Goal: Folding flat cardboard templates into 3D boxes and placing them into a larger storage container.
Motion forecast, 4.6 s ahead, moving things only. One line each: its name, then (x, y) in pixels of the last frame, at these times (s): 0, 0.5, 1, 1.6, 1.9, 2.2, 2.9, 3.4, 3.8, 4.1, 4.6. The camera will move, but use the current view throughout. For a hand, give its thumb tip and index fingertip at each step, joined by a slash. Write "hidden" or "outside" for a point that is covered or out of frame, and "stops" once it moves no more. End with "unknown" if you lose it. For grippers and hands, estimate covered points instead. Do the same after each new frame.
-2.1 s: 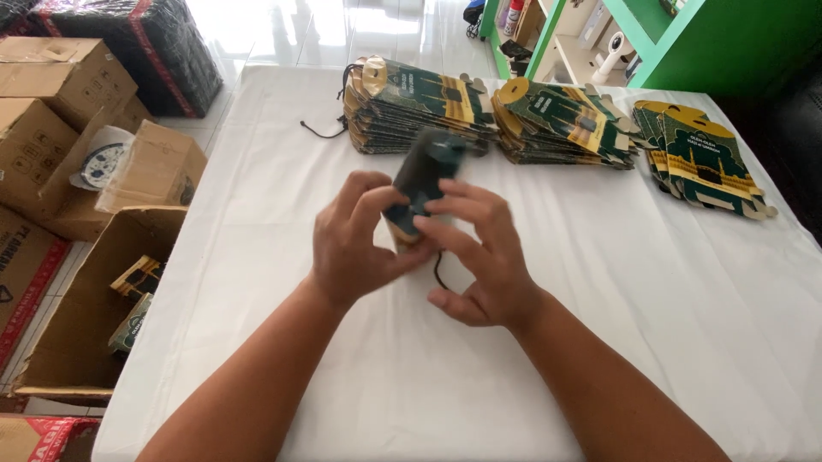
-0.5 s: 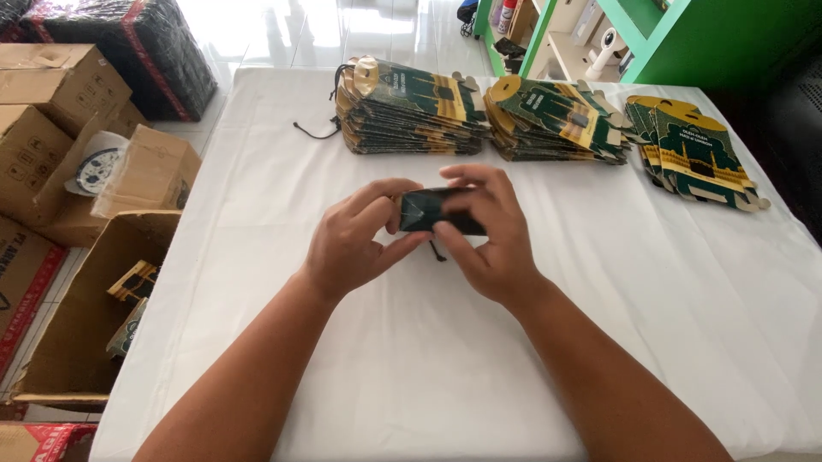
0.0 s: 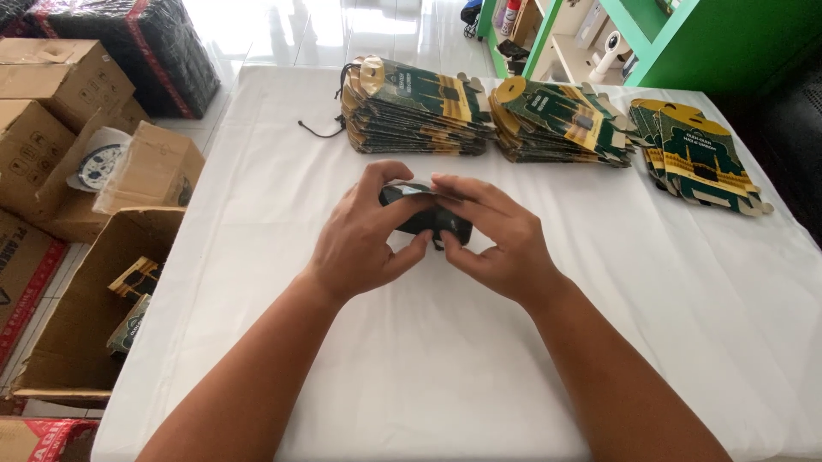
green and gold cardboard gift box: (426, 212) (429, 216) (420, 211) (426, 194) (427, 194) (426, 193) (439, 221) (439, 213) (440, 210) (437, 205) (428, 206)
left hand: (427, 230)/(428, 207) (440, 242)/(428, 212) (439, 230)/(425, 212) (411, 209)/(399, 173) (408, 203)/(397, 174) (406, 202)/(395, 167) (456, 283)/(435, 218) (451, 276)/(437, 226) (447, 262)/(426, 220) (452, 261)/(430, 219) (429, 234)/(402, 167)
right hand: (436, 231)/(433, 196) (435, 225)/(443, 214) (423, 244)/(437, 195) (454, 212)/(464, 178) (454, 212)/(467, 175) (456, 214)/(482, 164) (498, 267)/(455, 189) (444, 245)/(469, 179) (451, 215)/(467, 175) (443, 225)/(466, 168) (431, 232)/(468, 165)

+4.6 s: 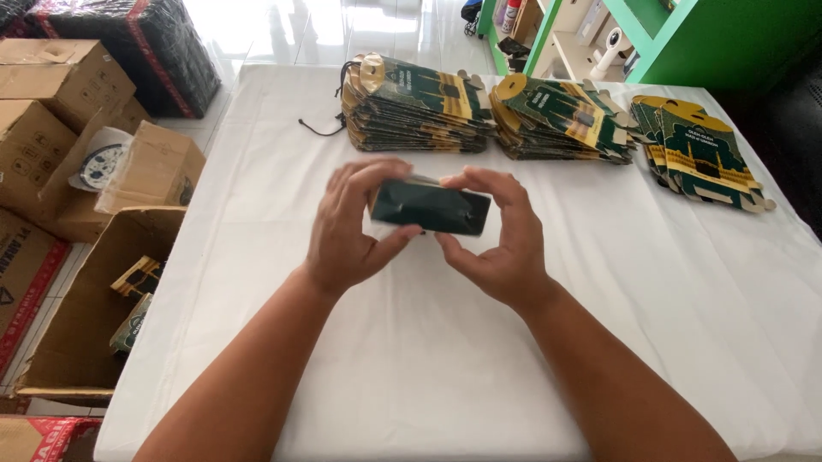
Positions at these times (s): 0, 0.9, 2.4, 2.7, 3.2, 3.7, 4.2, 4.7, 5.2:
green and gold cardboard gift box: (430, 205) (434, 217) (435, 205) (409, 186) (417, 192) (439, 210) (425, 209) (425, 219) (424, 221)
left hand: (432, 233)/(404, 166) (434, 259)/(417, 202) (450, 244)/(404, 147) (434, 215)/(368, 133) (437, 221)/(381, 142) (456, 243)/(415, 155) (429, 229)/(422, 194) (409, 212)/(414, 193) (398, 210)/(397, 185)
right hand: (433, 231)/(471, 164) (446, 249)/(462, 203) (465, 260)/(510, 151) (468, 190)/(481, 162) (499, 174)/(494, 172) (501, 264)/(463, 200) (455, 213)/(456, 174) (454, 212)/(445, 184) (458, 212)/(468, 174)

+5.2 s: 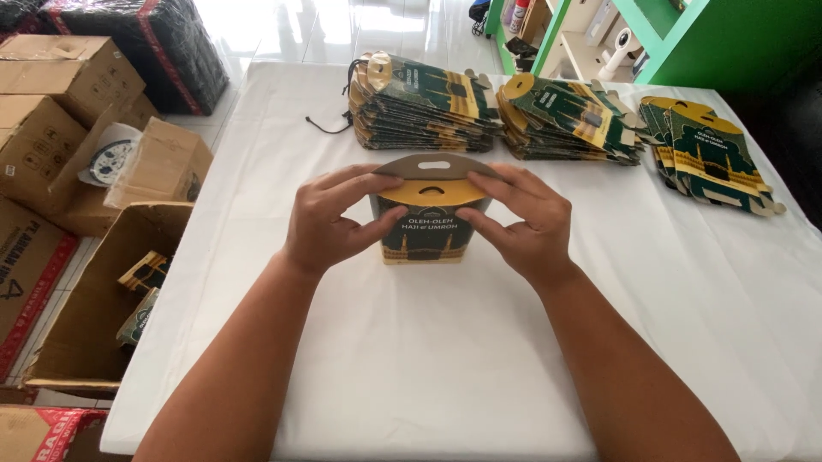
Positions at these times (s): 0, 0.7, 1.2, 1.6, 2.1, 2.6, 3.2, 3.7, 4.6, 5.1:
green and gold cardboard gift box: (428, 218) (430, 225) (429, 225) (433, 226) (409, 236) (1, 254) hidden hidden hidden hidden
green and gold cardboard gift box: (570, 109) (570, 109) (570, 109) (570, 109) (570, 109) (570, 109) (570, 109) (570, 109) (494, 128) (425, 182)
left hand: (402, 207)/(401, 182) (404, 211)/(406, 209) (431, 209)/(435, 204) (430, 208)/(429, 203) (386, 262)/(381, 232) outside (273, 176)/(263, 154) (421, 230)/(421, 215) (373, 167)/(399, 159) (402, 182)/(398, 169)
right hand: (462, 210)/(472, 171) (453, 218)/(469, 212) (442, 222)/(433, 187) (436, 235)/(477, 192) (410, 289)/(413, 224) (433, 270)/(421, 245) (418, 266)/(413, 242) (463, 215)/(462, 192) (546, 138)/(572, 126) (440, 184)/(446, 176)

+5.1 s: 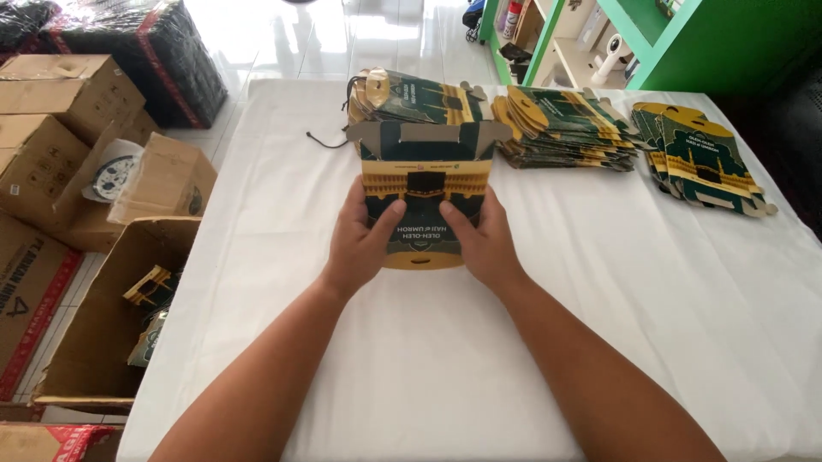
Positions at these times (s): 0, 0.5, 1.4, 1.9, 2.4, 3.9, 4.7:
green and gold cardboard gift box: (425, 195) (419, 219) (425, 225) (426, 223) (424, 214) (417, 215) (431, 212)
left hand: (403, 197)/(400, 185) (448, 268)/(396, 158) (417, 259)/(399, 221) (383, 224)/(397, 210) (403, 219)/(419, 198) (405, 262)/(347, 167) (425, 257)/(421, 213)
right hand: (440, 198)/(445, 189) (425, 245)/(425, 157) (446, 232)/(446, 206) (472, 215)/(462, 207) (427, 264)/(463, 227) (426, 253)/(465, 226) (434, 248)/(435, 236)

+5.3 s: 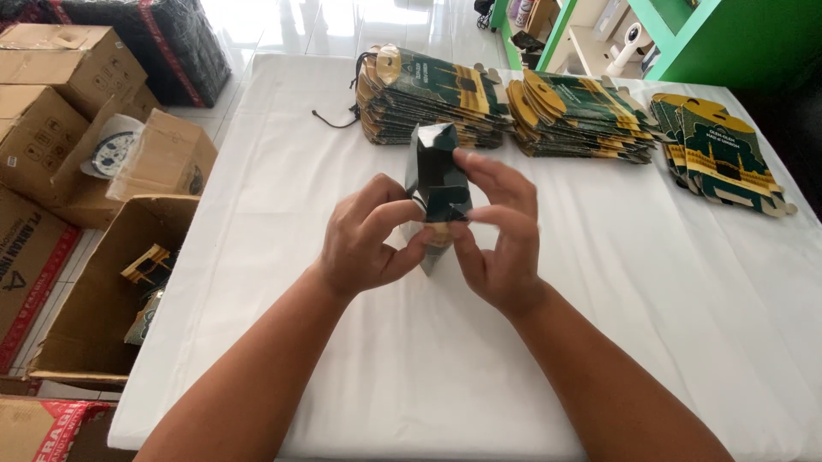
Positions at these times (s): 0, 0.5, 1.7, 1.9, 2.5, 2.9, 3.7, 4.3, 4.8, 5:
green and gold cardboard gift box: (438, 196) (437, 195) (458, 190) (458, 189) (442, 189) (436, 192) (423, 184) (435, 167) (436, 203) (450, 215)
left hand: (430, 228)/(421, 213) (430, 231)/(430, 222) (435, 222)/(414, 207) (438, 222)/(410, 219) (414, 201)/(420, 176) (436, 216)/(440, 193) (428, 195)/(420, 192) (408, 181)/(393, 144) (458, 260)/(436, 185) (464, 272)/(450, 213)
right hand: (448, 224)/(474, 208) (448, 227)/(450, 224) (451, 192)/(462, 198) (452, 191)/(463, 202) (479, 194)/(450, 167) (446, 202)/(452, 192) (435, 215)/(437, 185) (460, 194)/(499, 138) (498, 261)/(452, 183) (532, 231)/(473, 181)

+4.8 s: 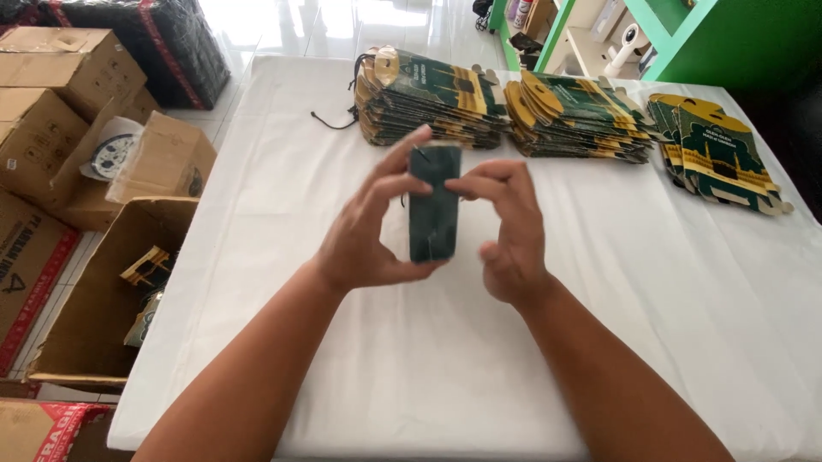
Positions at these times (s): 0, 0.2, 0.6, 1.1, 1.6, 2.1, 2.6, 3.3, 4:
green and gold cardboard gift box: (434, 203) (448, 214) (442, 205) (439, 193) (433, 199) (435, 206) (455, 147) (454, 192) (426, 184)
left hand: (456, 260)/(434, 185) (462, 272)/(448, 213) (455, 254)/(437, 212) (469, 264)/(430, 193) (417, 233)/(407, 177) (427, 253)/(418, 191) (400, 182)/(359, 137) (448, 226)/(390, 122) (425, 205)/(389, 141)
right hand: (496, 261)/(450, 183) (530, 231)/(471, 181) (451, 208)/(473, 183) (407, 259)/(477, 143) (445, 226)/(473, 159) (451, 234)/(466, 187) (479, 174)/(564, 125) (445, 205)/(544, 115) (479, 170)/(485, 166)

